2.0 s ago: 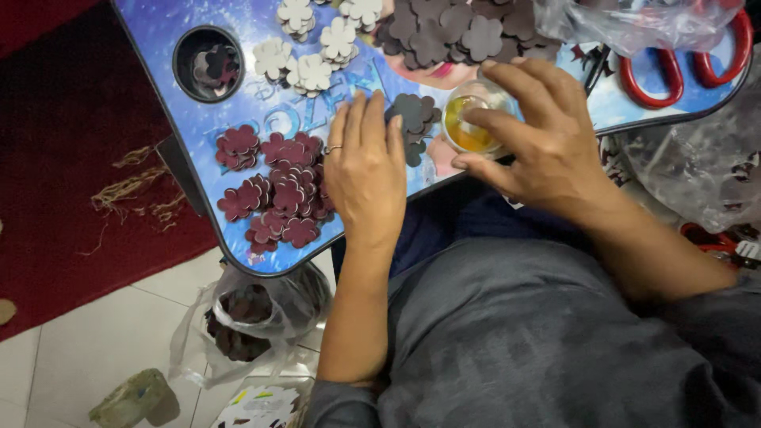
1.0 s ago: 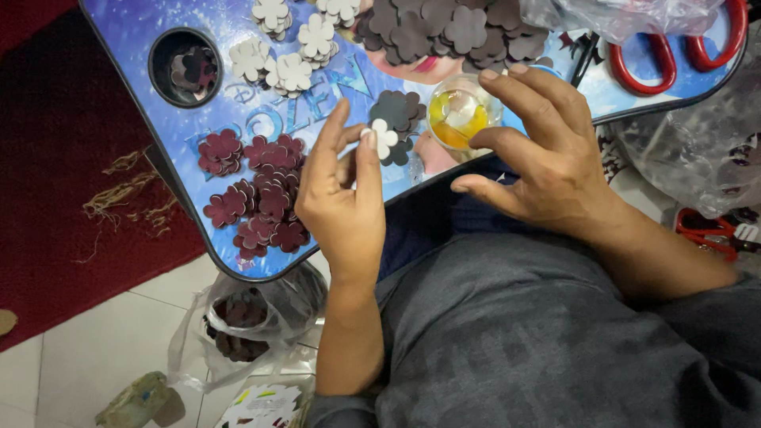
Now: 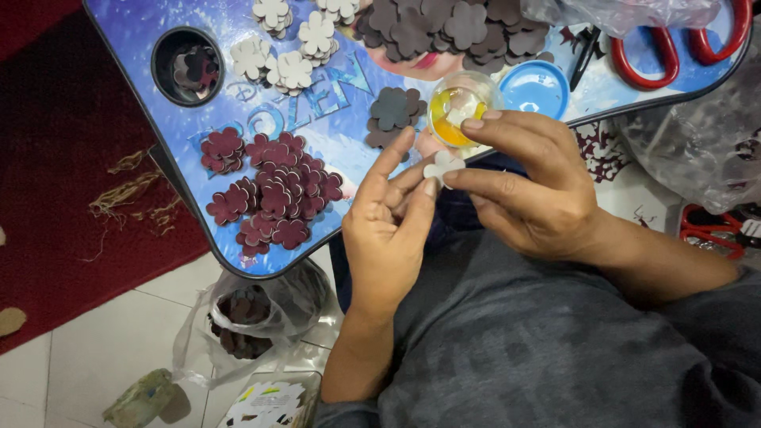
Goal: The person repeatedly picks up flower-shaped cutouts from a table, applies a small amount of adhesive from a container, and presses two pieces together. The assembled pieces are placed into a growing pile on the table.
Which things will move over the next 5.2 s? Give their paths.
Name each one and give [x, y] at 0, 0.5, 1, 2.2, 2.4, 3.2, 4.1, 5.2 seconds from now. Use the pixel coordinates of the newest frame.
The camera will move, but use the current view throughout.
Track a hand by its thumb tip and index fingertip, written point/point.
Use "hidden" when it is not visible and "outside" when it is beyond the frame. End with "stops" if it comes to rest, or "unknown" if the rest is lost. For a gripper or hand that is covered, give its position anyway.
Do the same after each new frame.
maroon flower cutout with white back: [444, 169] [449, 170] [446, 170] [465, 170] [461, 172] [458, 198] [454, 201] [443, 191]
dark brown flower cutout: [394, 107] [394, 107] [394, 107] [394, 107] [394, 107] [427, 175] [448, 198] hidden
left hand: [430, 185]/[406, 133] [432, 186]/[408, 132] [426, 181]/[397, 129] [403, 117]/[387, 103] [401, 112]/[391, 102] [403, 174]/[421, 157] [409, 186]/[446, 177] [441, 196]/[436, 165]
right hand: [473, 184]/[454, 175] [479, 183]/[454, 169] [484, 185]/[463, 171] [484, 167]/[494, 124] [482, 167]/[487, 128] [482, 196]/[474, 138] [473, 194]/[456, 132] [469, 197]/[458, 128]

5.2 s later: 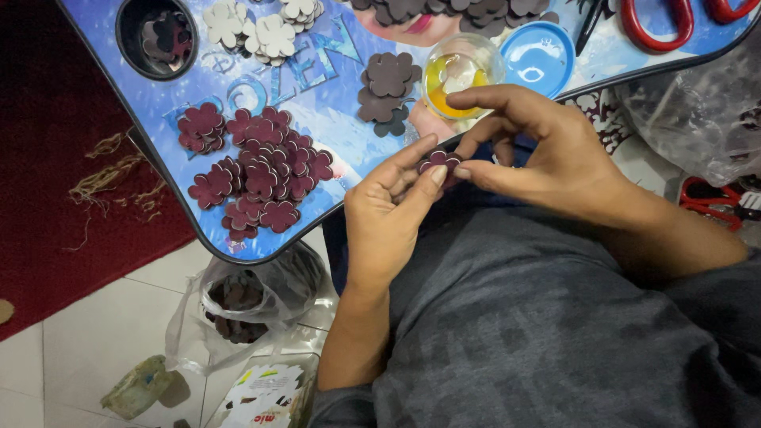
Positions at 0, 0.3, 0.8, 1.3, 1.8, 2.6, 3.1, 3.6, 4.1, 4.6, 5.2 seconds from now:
maroon flower cutout with white back: [440, 166] [442, 166] [445, 167] [444, 167] [443, 169] [406, 153] [269, 170] hidden hidden hidden hidden
small stack of white flower cutouts: [270, 38] [270, 38] [270, 38] [270, 38] [270, 38] [270, 38] [270, 38] [270, 38] [270, 38] [303, 59] [339, 82]
left hand: [438, 172]/[433, 139] [441, 173]/[438, 141] [420, 162]/[422, 133] [442, 176]/[423, 132] [439, 178]/[421, 133] [405, 162]/[375, 122] [275, 175]/[224, 154] [215, 174]/[137, 160] [284, 64]/[272, 40] [278, 21]/[265, 25] [347, 93]/[328, 64]
right hand: [468, 171]/[456, 97] [468, 164]/[455, 98] [468, 162]/[455, 101] [469, 162]/[455, 102] [468, 164]/[455, 104] [471, 153]/[462, 92] [466, 163]/[453, 104] [466, 160]/[451, 103] [478, 125]/[479, 81] [482, 126]/[481, 79] [488, 121]/[494, 81]

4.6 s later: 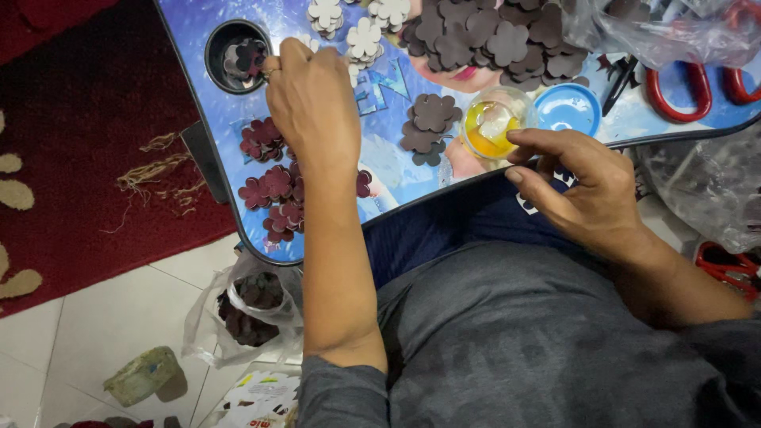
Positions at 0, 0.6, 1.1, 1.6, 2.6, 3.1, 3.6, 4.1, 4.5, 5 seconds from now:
clear cup of yellow glue: [497, 122] [497, 122] [497, 122] [497, 122] [497, 122] [497, 122] [517, 189] [458, 205] [461, 207] [501, 111]
small stack of white flower cutouts: [359, 95] [387, 119] [375, 115] stops
maroon flower cutout with white back: hidden hidden [440, 171] [478, 194] [450, 179] [446, 178] [450, 180] [419, 168] [403, 167] [405, 166]
left hand: [341, 61]/[329, 64] [393, 128]/[380, 103] [432, 166]/[425, 152] [462, 202]/[449, 153] [436, 189]/[429, 155] [434, 189]/[424, 157] [435, 190]/[426, 158] [404, 184]/[391, 158] [390, 180]/[379, 157] [392, 179]/[382, 157]
right hand: [511, 172]/[515, 131] [518, 168]/[527, 134] [523, 198]/[506, 180] [529, 203]/[506, 192] [471, 182]/[492, 133] [487, 197]/[522, 149] [507, 224]/[534, 184] [500, 225]/[495, 193] [486, 239]/[448, 229] [534, 141]/[534, 123]

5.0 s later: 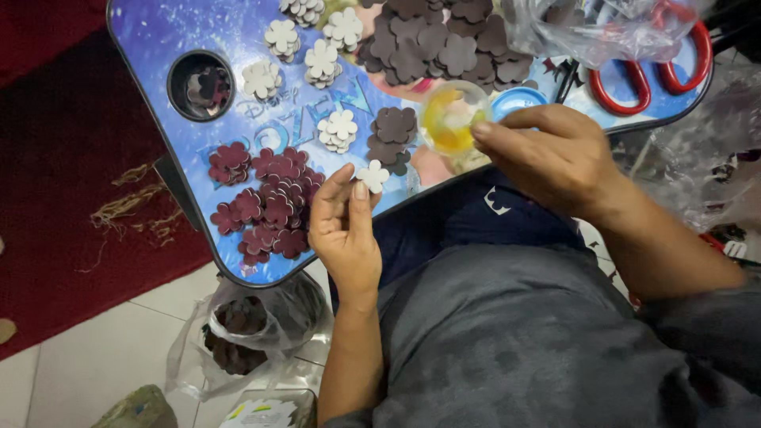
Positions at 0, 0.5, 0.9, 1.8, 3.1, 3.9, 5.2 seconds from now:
maroon flower cutout with white back: [372, 176] [436, 191] [440, 197] [453, 209] [460, 208] [456, 222] [446, 223]
dark brown flower cutout: hidden hidden hidden hidden [379, 154] [448, 214] hidden
left hand: [360, 190]/[348, 169] [419, 202]/[405, 167] [423, 208]/[408, 170] [431, 209]/[427, 173] [384, 150]/[379, 141] [416, 213]/[429, 183] [444, 225]/[421, 180]
right hand: [489, 142]/[483, 125] [473, 209]/[461, 196] [463, 209]/[445, 201] [468, 205]/[472, 174] [478, 203]/[486, 158] [474, 220]/[466, 155] [467, 219]/[462, 155]

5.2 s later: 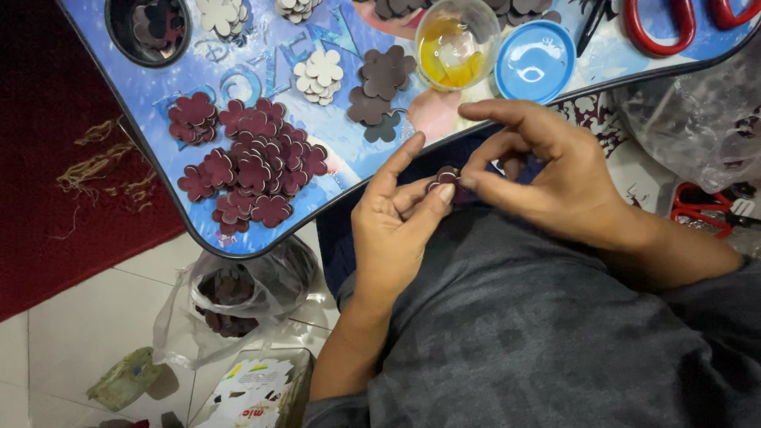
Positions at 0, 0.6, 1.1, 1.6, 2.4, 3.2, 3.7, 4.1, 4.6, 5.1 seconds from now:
maroon flower cutout with white back: [446, 185] [449, 183] [448, 187] [449, 183] [256, 152] [260, 158] stops
left hand: [444, 188]/[418, 137] [444, 190]/[414, 135] [445, 194]/[414, 138] [447, 190]/[412, 132] [264, 158]/[192, 125] [333, 66]/[315, 35] [336, 66]/[328, 53] [406, 162]/[390, 118] [414, 174]/[382, 120] [412, 174]/[377, 120]
right hand: [471, 182]/[469, 106] [470, 180]/[457, 117] [473, 182]/[457, 120] [468, 189]/[454, 117] [483, 164]/[474, 99] [468, 176]/[456, 124] [489, 164]/[464, 142] [488, 179]/[461, 164] [470, 185]/[438, 172] [465, 184]/[438, 177]

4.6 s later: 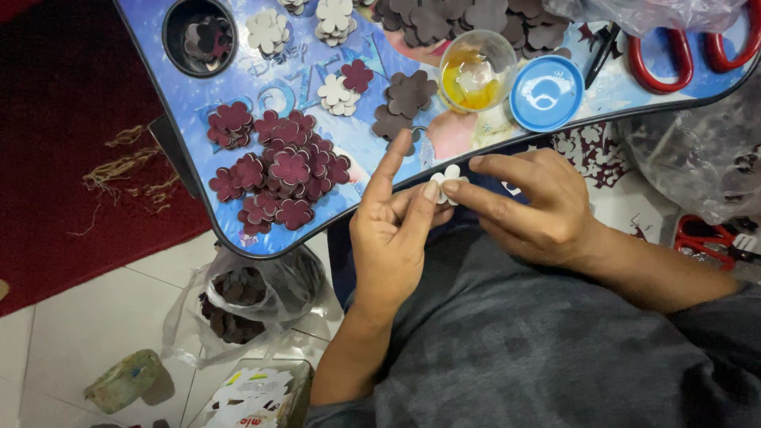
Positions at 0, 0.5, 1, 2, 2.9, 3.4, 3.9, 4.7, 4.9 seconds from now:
maroon flower cutout with white back: [446, 184] [445, 187] [451, 196] [464, 185] [471, 195] [469, 196] [477, 216] [467, 199] [464, 199]
dark brown flower cutout: hidden hidden hidden hidden hidden [400, 112] [449, 199] [452, 192] [453, 191]
left hand: [431, 189]/[403, 139] [429, 189]/[398, 139] [432, 196]/[408, 142] [400, 99]/[392, 90] [389, 110]/[379, 105] [387, 116]/[381, 113] [432, 190]/[434, 172] [424, 184]/[447, 158] [425, 187]/[448, 160]
right hand: [482, 203]/[454, 188] [478, 201]/[454, 192] [503, 173]/[506, 161] [487, 186]/[491, 144] [494, 192]/[488, 133] [492, 193]/[487, 136] [504, 211]/[492, 143] [491, 197]/[487, 129] [489, 197]/[485, 129]

